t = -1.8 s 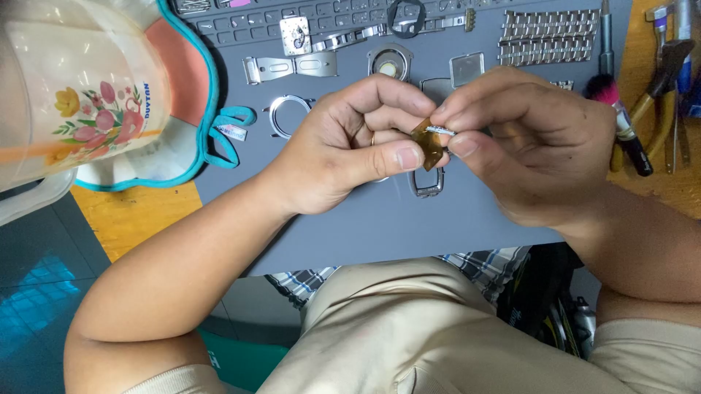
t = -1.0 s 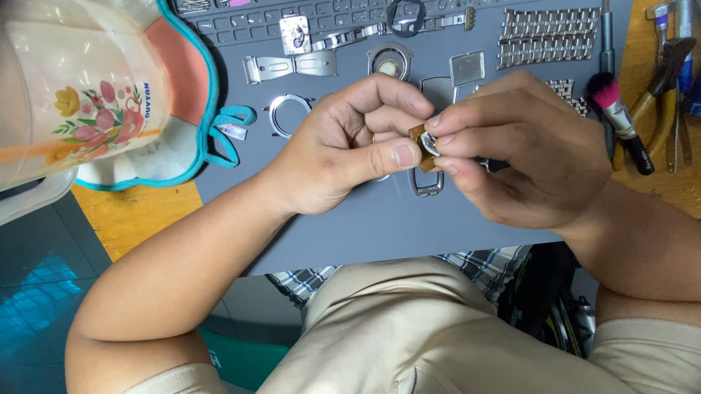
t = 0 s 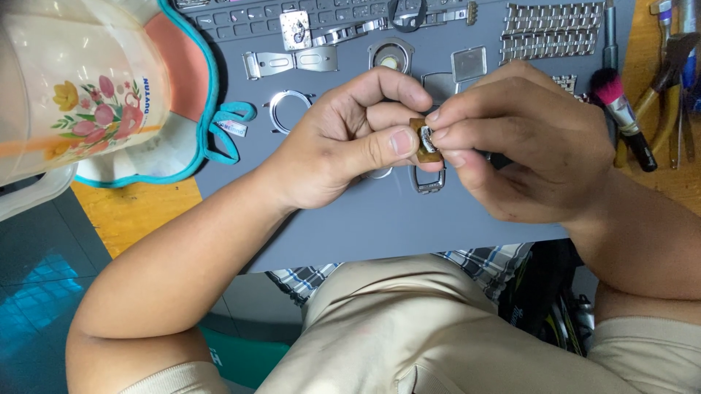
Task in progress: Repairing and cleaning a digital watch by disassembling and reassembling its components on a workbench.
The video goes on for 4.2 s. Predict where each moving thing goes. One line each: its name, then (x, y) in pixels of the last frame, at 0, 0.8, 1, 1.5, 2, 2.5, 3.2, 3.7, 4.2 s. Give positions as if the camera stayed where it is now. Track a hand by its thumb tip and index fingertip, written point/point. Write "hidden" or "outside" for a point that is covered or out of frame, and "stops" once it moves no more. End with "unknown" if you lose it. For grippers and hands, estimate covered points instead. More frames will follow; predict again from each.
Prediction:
gold rectangular watch dial: (424, 141) (421, 139) (421, 137) (422, 140) (424, 137) (424, 137) (427, 149) (385, 137) hidden
small silver watch movement: (427, 139) (422, 138) (422, 136) (425, 143) (426, 139) (426, 138) (434, 148) (456, 124) (445, 152)
left hand: (408, 142)/(424, 109) (402, 139)/(422, 107) (402, 140)/(422, 105) (413, 160)/(424, 115) (410, 157)/(424, 113) (411, 158)/(425, 113) (417, 159)/(435, 95) (382, 119)/(407, 126) (436, 162)/(437, 136)
right hand: (458, 145)/(442, 140) (454, 146)/(442, 142) (455, 151)/(440, 142) (431, 152)/(436, 154) (424, 148)/(437, 146) (420, 145)/(447, 144) (428, 162)/(468, 157) (470, 139)/(494, 74) (458, 155)/(460, 99)

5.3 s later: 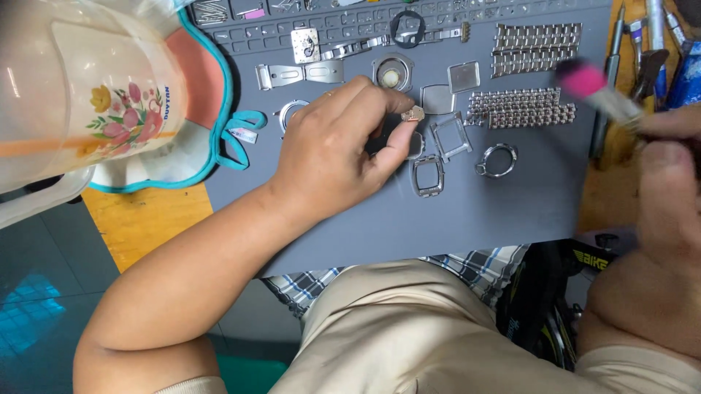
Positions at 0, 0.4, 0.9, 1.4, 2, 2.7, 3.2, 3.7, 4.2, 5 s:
gold rectangular watch dial: hidden hidden hidden hidden hidden (346, 92) (349, 101) (364, 117) (377, 116) (394, 113)
small silver watch movement: (413, 114) (410, 109) (406, 103) (405, 101) (405, 100) (385, 82) (400, 99) (417, 114) (429, 126) (407, 105)
pink-bristled brush with black handle: (635, 116) (470, 117) (455, 162) (469, 153) (491, 124) (482, 142) (527, 144) (606, 96) (573, 54) (573, 54)
left hand: (409, 119)/(400, 114) (393, 115)/(386, 106) (402, 113)/(392, 104) (407, 114)/(393, 116) (402, 105)/(391, 99) (378, 111)/(385, 91) (392, 122)/(402, 100) (418, 124)/(406, 107) (423, 125)/(422, 117) (380, 82)/(416, 62)
right hand: (640, 155)/(607, 136) (460, 132)/(467, 96) (453, 164)/(444, 151) (457, 162)/(449, 148) (475, 135)/(479, 111) (474, 159)/(486, 123) (543, 127)/(539, 117) (606, 29)/outside (453, 138)/(445, 104) (404, 112)/(426, 81)

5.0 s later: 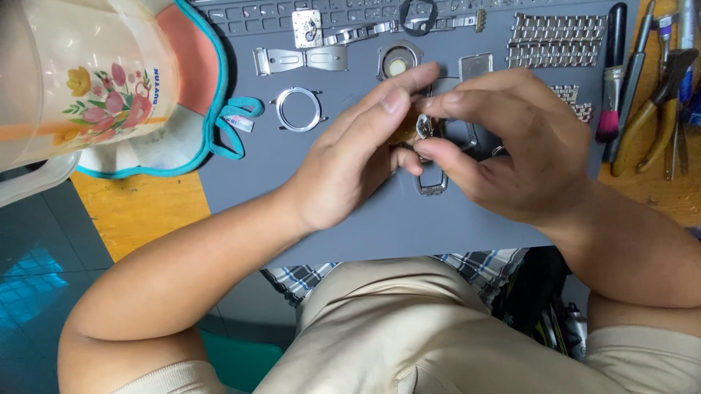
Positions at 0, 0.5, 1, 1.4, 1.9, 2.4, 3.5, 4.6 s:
gold rectangular watch dial: (407, 129) (406, 130) (404, 130) (402, 131) (406, 134) (434, 132) stops
small silver watch movement: (424, 126) (420, 130) (416, 133) (413, 136) (417, 137) (447, 137) (447, 136) (453, 109)
left hand: (395, 99)/(434, 71) (407, 104)/(432, 68) (402, 104)/(434, 78) (396, 91)/(440, 82) (393, 92)/(444, 88) (398, 115)/(449, 80) (420, 138)/(452, 94) (421, 130)/(439, 103)
right hand: (419, 131)/(448, 103) (413, 131)/(433, 96) (402, 129)/(426, 106) (396, 147)/(424, 108) (407, 142)/(422, 121) (424, 147)/(458, 112) (456, 147)/(458, 139) (465, 102)/(496, 80)

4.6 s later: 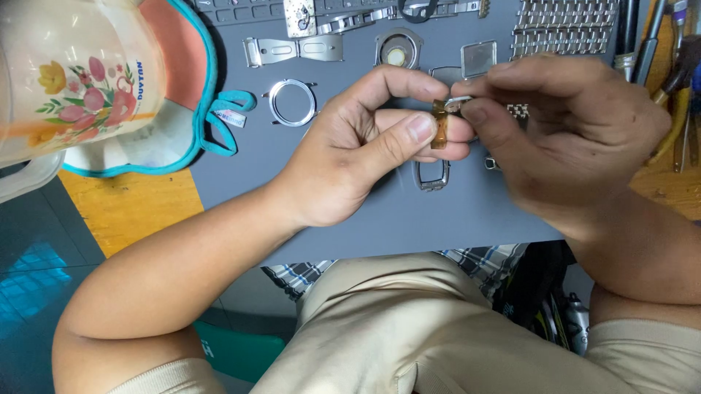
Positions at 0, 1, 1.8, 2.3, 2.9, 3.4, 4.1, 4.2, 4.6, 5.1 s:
small silver watch movement: (456, 104) (454, 108) (451, 115) (446, 120) (441, 127) (442, 131) (441, 136) (441, 135) (438, 131) (432, 121)
left hand: (422, 128)/(441, 98) (426, 126)/(445, 106) (425, 125)/(440, 103) (423, 123)/(433, 101) (420, 121)/(433, 103) (423, 121)/(437, 108) (424, 126)/(436, 108) (423, 127)/(438, 108) (420, 123)/(436, 106) (413, 116)/(434, 97)
right hand: (469, 97)/(502, 73) (465, 98)/(504, 66) (458, 124)/(502, 84) (456, 133)/(488, 90) (456, 130)/(490, 88) (456, 134)/(484, 93) (450, 144)/(448, 126) (450, 142)/(451, 124) (447, 140)/(450, 136) (428, 144)/(450, 134)

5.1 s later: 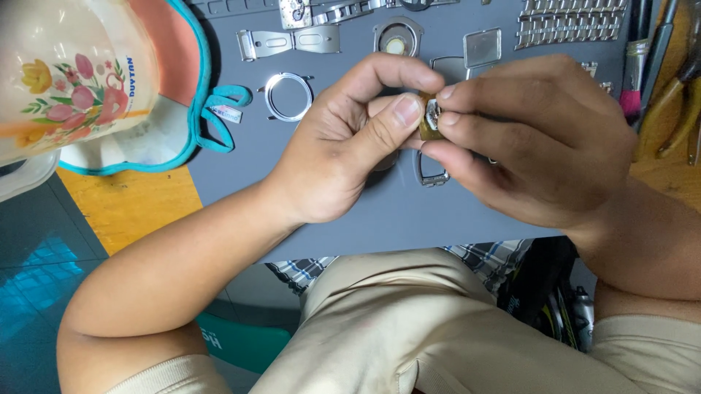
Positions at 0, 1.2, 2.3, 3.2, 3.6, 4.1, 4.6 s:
gold rectangular watch dial: (429, 117) (447, 114) (445, 115) (445, 178) (437, 177) (436, 158) (441, 135)
small silver watch movement: (433, 114) (448, 112) (445, 115) (445, 175) (439, 173) (436, 155) (441, 132)
left hand: (412, 110)/(435, 87) (424, 129)/(439, 109) (429, 132)/(444, 109) (421, 175)/(443, 162) (424, 171)/(433, 155) (419, 153)/(428, 146) (410, 137)/(423, 95)
right hand: (428, 138)/(451, 128) (467, 109)/(472, 99) (466, 103)/(471, 99) (465, 188)/(462, 177) (470, 185)/(462, 172) (456, 152)/(454, 145) (475, 144)/(462, 134)

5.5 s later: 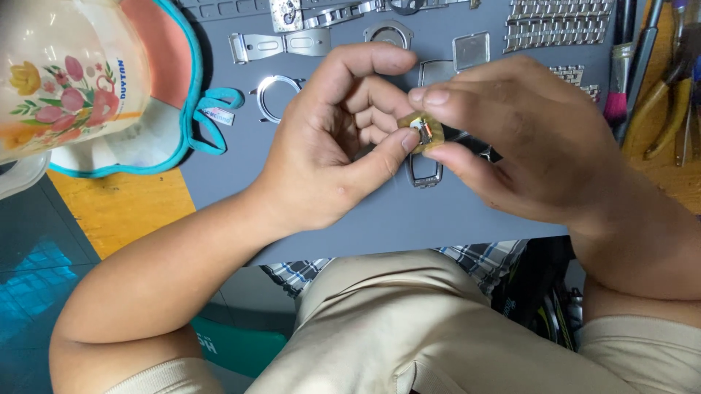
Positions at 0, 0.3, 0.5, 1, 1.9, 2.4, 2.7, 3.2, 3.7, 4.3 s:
gold rectangular watch dial: (423, 131) (421, 141) (422, 148) (412, 133) (471, 80) (435, 151) (420, 162) (415, 165) (421, 161) (420, 189)
small silver watch movement: (422, 130) (419, 140) (420, 148) (410, 132) (473, 81) (437, 150) (422, 160) (422, 161) (422, 162) (420, 189)
left hand: (416, 138)/(408, 65) (413, 147)/(401, 51) (411, 154)/(407, 54) (415, 142)/(411, 72) (412, 154)/(417, 108) (421, 153)/(386, 151) (371, 95)/(384, 65) (378, 99)/(384, 58) (378, 102)/(394, 60) (375, 132)/(389, 87)
right hand: (433, 136)/(433, 101) (421, 149)/(442, 112) (420, 157)/(454, 117) (445, 142)/(441, 87) (472, 91)/(489, 56) (446, 154)/(429, 138) (432, 163)/(415, 153) (427, 171)/(409, 149) (433, 185)/(422, 151) (431, 221)/(442, 159)

